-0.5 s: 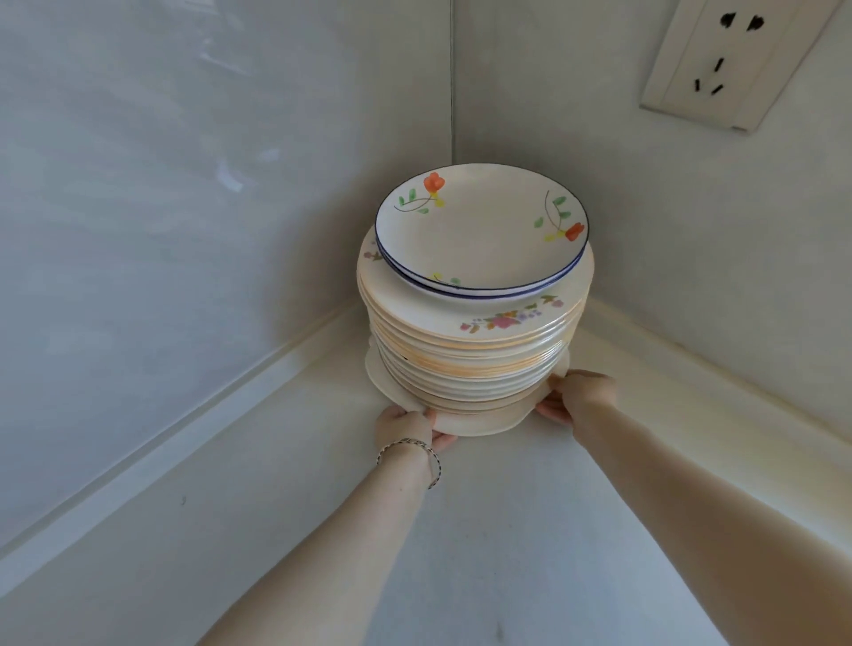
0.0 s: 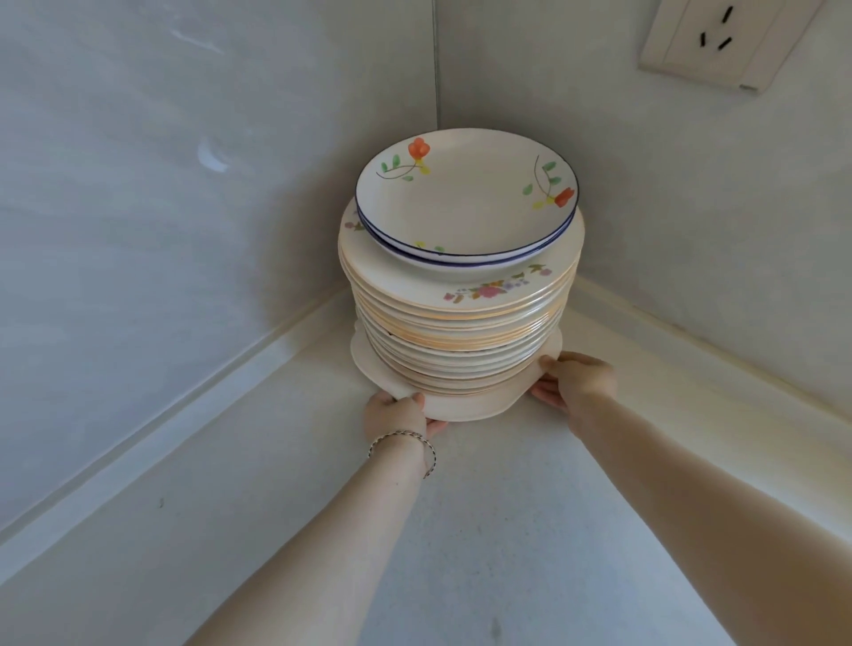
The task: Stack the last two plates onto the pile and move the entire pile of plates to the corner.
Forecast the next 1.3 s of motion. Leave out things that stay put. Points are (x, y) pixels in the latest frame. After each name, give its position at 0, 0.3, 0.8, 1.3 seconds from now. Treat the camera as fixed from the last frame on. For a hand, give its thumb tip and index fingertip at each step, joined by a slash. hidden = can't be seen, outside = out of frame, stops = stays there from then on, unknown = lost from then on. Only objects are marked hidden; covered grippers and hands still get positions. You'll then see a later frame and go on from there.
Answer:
left hand: (425, 402)/(423, 393) (427, 403)/(419, 384) (328, 161)/(340, 187) (369, 207)/(375, 213)
right hand: (540, 364)/(540, 357) (551, 365)/(546, 361) (619, 168)/(615, 181) (557, 194)/(535, 214)

